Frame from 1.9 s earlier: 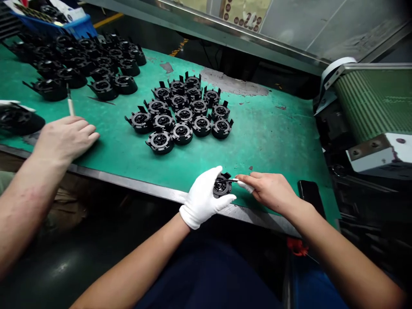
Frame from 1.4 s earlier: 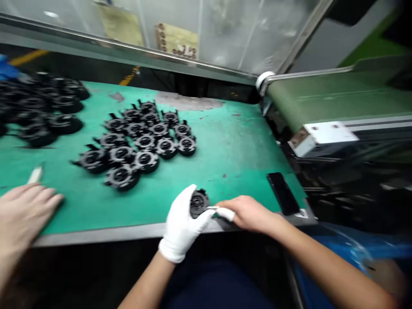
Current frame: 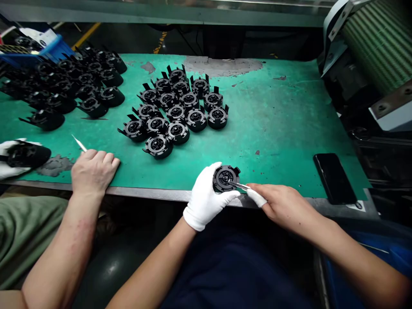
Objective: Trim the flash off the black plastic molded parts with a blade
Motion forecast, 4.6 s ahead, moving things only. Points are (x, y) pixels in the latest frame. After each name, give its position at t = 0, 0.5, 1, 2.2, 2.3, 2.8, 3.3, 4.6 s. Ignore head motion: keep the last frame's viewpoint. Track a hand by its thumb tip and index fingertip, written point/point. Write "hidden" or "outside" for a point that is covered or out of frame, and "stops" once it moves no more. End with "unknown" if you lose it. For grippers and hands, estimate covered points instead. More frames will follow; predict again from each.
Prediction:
thin metal trimming blade: (241, 186) (238, 188) (239, 170) (240, 186) (239, 186) (237, 181) (236, 179) (248, 184)
left hand: (239, 194)/(221, 165) (241, 191)/(219, 167) (230, 202)/(207, 173) (241, 190)/(219, 166) (241, 190)/(219, 165) (241, 191)/(220, 168) (241, 189)/(221, 166) (245, 186)/(222, 170)
right hand: (262, 197)/(246, 186) (257, 202)/(240, 193) (252, 181)/(237, 171) (254, 199)/(243, 188) (253, 200)/(242, 188) (253, 189)/(241, 181) (253, 187)/(243, 177) (259, 193)/(252, 184)

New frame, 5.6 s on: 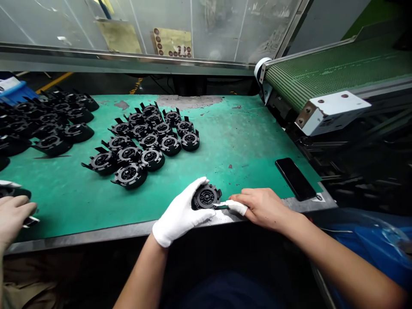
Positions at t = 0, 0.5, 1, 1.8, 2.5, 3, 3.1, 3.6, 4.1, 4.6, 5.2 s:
black round plastic molded part: (207, 197) (202, 194) (207, 198) (206, 201) (207, 202) (200, 197) (191, 197) (206, 202) (207, 201) (208, 201) (210, 202)
thin metal trimming blade: (222, 204) (217, 194) (235, 202) (225, 212) (221, 209) (229, 202) (234, 195) (224, 204) (223, 196) (222, 195) (219, 195)
left hand: (213, 211)/(205, 178) (210, 203)/(201, 180) (223, 206)/(198, 186) (222, 212)/(199, 188) (225, 214)/(201, 187) (200, 203)/(188, 177) (190, 197)/(175, 173) (217, 213)/(202, 183) (215, 212)/(204, 183) (217, 209)/(202, 184) (217, 205)/(202, 186)
right hand: (241, 204)/(229, 201) (231, 199)/(228, 194) (249, 212)/(237, 206) (245, 220)/(225, 210) (243, 219)/(224, 208) (249, 209)/(231, 206) (256, 205)/(236, 199) (239, 202)/(226, 200) (243, 199)/(227, 193) (238, 198)/(226, 193) (238, 201)/(224, 192)

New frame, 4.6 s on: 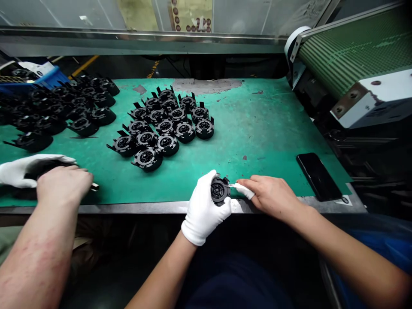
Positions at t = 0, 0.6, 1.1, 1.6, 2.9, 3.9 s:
black round plastic molded part: (219, 190) (221, 191) (213, 191) (214, 190) (215, 191) (203, 191)
thin metal trimming blade: (233, 185) (230, 185) (234, 195) (230, 197) (228, 198) (214, 210)
left hand: (227, 198)/(215, 173) (228, 194)/(214, 174) (224, 205)/(206, 170) (228, 204)/(209, 170) (228, 206)/(215, 170) (215, 198)/(194, 176)
right hand: (250, 191)/(237, 183) (250, 194)/(236, 182) (254, 205)/(237, 195) (252, 208)/(231, 197) (249, 205)/(230, 197) (222, 232)/(212, 222)

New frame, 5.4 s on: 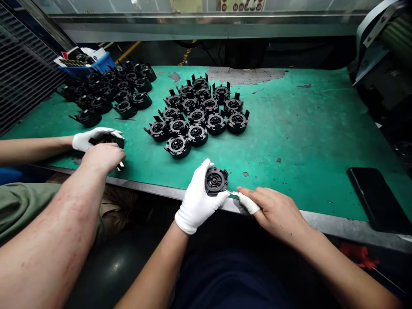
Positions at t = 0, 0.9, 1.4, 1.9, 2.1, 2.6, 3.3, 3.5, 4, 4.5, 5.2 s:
black round plastic molded part: (216, 181) (217, 180) (217, 180) (215, 194) (228, 210) (231, 214) (230, 212) (231, 214) (229, 215) (253, 248) (226, 214)
thin metal trimming blade: (234, 194) (236, 187) (237, 186) (251, 199) (257, 219) (244, 219) (240, 213) (241, 213) (257, 228) (273, 215) (237, 218)
left hand: (228, 193)/(209, 161) (231, 193)/(210, 163) (231, 193)/(210, 163) (224, 189)/(209, 163) (225, 214)/(218, 184) (244, 224)/(229, 204) (242, 223)/(229, 204) (241, 223)/(230, 205) (238, 220)/(227, 206) outside/(237, 217) (231, 217)/(229, 201)
right hand: (253, 202)/(239, 190) (256, 197)/(243, 185) (259, 196)/(245, 184) (241, 211)/(235, 185) (234, 228)/(233, 203) (255, 225)/(241, 230) (248, 220)/(241, 230) (247, 220)/(239, 226) (241, 228)/(239, 220) (250, 234)/(239, 224) (241, 225)/(227, 220)

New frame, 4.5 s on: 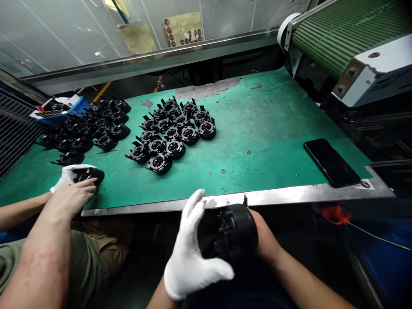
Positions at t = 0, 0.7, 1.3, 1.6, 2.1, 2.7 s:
black round plastic molded part: (229, 232) (210, 212) (209, 211) (209, 211) (212, 213) (214, 216)
thin metal trimming blade: (245, 201) (222, 214) (220, 209) (220, 211) (225, 211) (225, 211)
left hand: (235, 276)/(206, 208) (217, 215)/(209, 200) (217, 214)/(211, 202) (217, 214)/(212, 203) (219, 221)/(222, 213) (222, 219)/(225, 214)
right hand: (228, 222)/(220, 217) (226, 219)/(215, 218) (224, 214)/(214, 214) (224, 216)/(217, 223) (230, 218)/(220, 215) (230, 216)/(223, 223)

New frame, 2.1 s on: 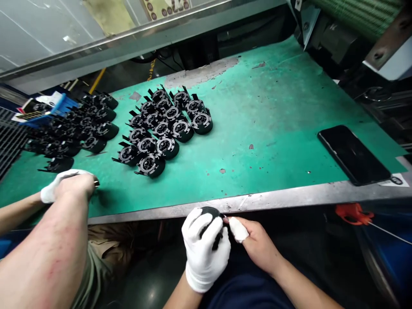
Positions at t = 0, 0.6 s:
right hand: (230, 226)/(219, 222) (230, 223)/(223, 230)

